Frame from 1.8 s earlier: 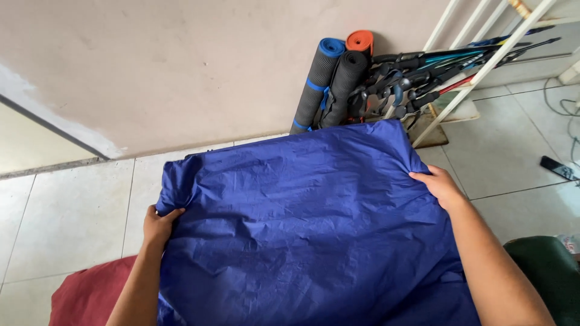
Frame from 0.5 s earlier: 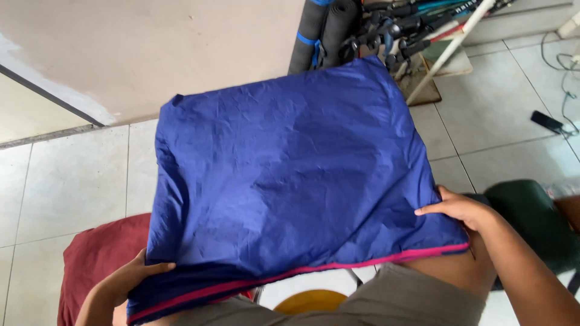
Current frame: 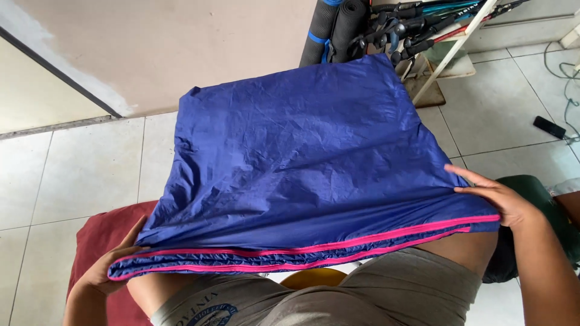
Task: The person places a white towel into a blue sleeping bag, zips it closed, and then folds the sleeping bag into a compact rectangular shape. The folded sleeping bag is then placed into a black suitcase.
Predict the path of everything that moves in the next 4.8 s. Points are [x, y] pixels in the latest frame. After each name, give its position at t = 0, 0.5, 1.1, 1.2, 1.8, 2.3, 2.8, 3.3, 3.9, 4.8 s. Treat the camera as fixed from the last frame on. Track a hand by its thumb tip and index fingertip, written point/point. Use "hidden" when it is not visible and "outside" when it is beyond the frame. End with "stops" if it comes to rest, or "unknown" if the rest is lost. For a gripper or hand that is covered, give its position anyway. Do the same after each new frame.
blue sleeping bag with pink zipper: [299, 172] [302, 145] [297, 137] [298, 136] [305, 150] [300, 149] [303, 147] [306, 148] [306, 150] [303, 152]
left hand: [143, 248]/[150, 222] [140, 219]/[151, 205] [171, 174]/[171, 178] [167, 172]/[165, 184] [179, 195]/[176, 200] [161, 190]/[159, 195] [259, 179]/[255, 164] [258, 174]/[261, 165] [289, 186]/[285, 164] [190, 190]/[178, 203]
right hand: [460, 190]/[448, 170] [446, 146]/[439, 143] [418, 131]/[422, 137] [422, 127]/[429, 141] [443, 155]/[449, 170] [431, 139]/[441, 154] [349, 170]/[353, 153] [347, 158]/[351, 158] [349, 180]/[353, 160] [420, 160]/[428, 180]

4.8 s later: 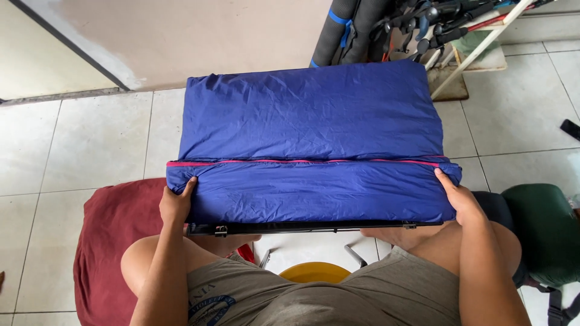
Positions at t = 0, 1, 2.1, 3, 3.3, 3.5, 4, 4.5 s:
blue sleeping bag with pink zipper: [313, 148] [311, 159] [315, 152] [309, 154] [311, 151] [312, 166] [312, 171] [311, 173]
left hand: [193, 178]/[181, 189] [225, 188]/[215, 171] [202, 129]/[205, 110] [179, 121]/[174, 112] [154, 119]/[157, 117] [150, 153]/[156, 153] [151, 174]/[158, 166] [192, 174]/[195, 146]
right hand: [436, 166]/[442, 186] [391, 176]/[405, 178] [397, 98]/[404, 92] [406, 82]/[404, 74] [449, 100]/[434, 75] [463, 133]/[442, 120] [461, 159]/[440, 137] [430, 169]/[423, 156]

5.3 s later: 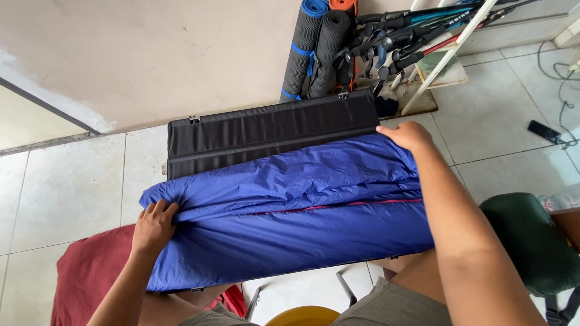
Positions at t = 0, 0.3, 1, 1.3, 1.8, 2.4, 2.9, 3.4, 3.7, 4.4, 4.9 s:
blue sleeping bag with pink zipper: [295, 212] [291, 213] [292, 212] [290, 213] [285, 214] [288, 217] [304, 208] [292, 212] [296, 210] [280, 178] [278, 178]
left hand: [171, 228]/[174, 212] [168, 231]/[171, 214] [161, 230]/[165, 218] [157, 230]/[158, 215] [164, 227]/[158, 214] [162, 232]/[157, 216] [162, 224]/[166, 214] [148, 218]/[161, 220] [167, 206]/[155, 211] [288, 187]/[291, 171] [379, 190]/[392, 168]
right hand: [376, 128]/[397, 134] [385, 141]/[388, 141] [404, 118]/[412, 127] [397, 133]/[409, 146] [399, 146]/[409, 150] [411, 152]/[422, 170] [420, 150]/[443, 148] [418, 192]/[427, 183] [426, 186]/[419, 185] [394, 211]/[420, 191] [401, 222]/[416, 196]

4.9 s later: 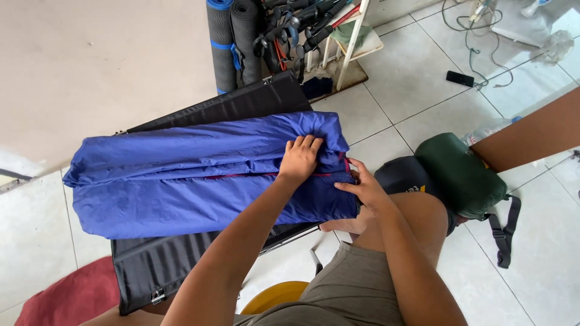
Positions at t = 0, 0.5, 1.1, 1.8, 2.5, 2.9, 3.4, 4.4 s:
blue sleeping bag with pink zipper: [213, 175] [220, 174] [215, 179] [216, 178] [219, 178] [220, 181] [224, 178] [224, 183]
left hand: [315, 164]/[320, 140] [319, 169]/[326, 155] [321, 164]/[328, 160] [334, 171]/[326, 174] [185, 190]/[183, 179] [180, 181]/[180, 168] [146, 182]/[151, 167] [119, 199]/[129, 185]
right hand: [333, 186]/[343, 160] [345, 160]/[348, 166] [334, 178]/[345, 170] [342, 172]/[351, 172] [343, 173]/[347, 150] [341, 175]/[338, 163] [279, 172]/[290, 172] [304, 186]/[313, 166]

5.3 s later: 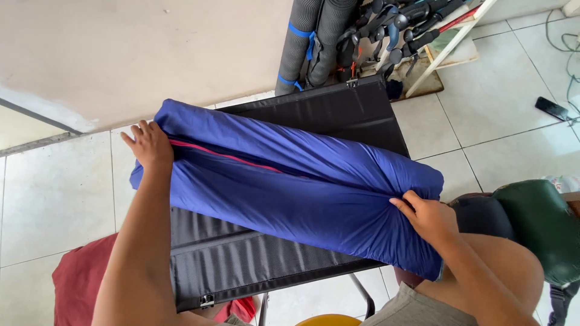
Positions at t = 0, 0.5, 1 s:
blue sleeping bag with pink zipper: [290, 186] [282, 175] [278, 181]
left hand: [158, 132]/[157, 132] [261, 155]/[260, 144] [228, 130]/[221, 126]
right hand: [395, 200]/[410, 209] [395, 189]/[402, 181] [385, 202]/[398, 208]

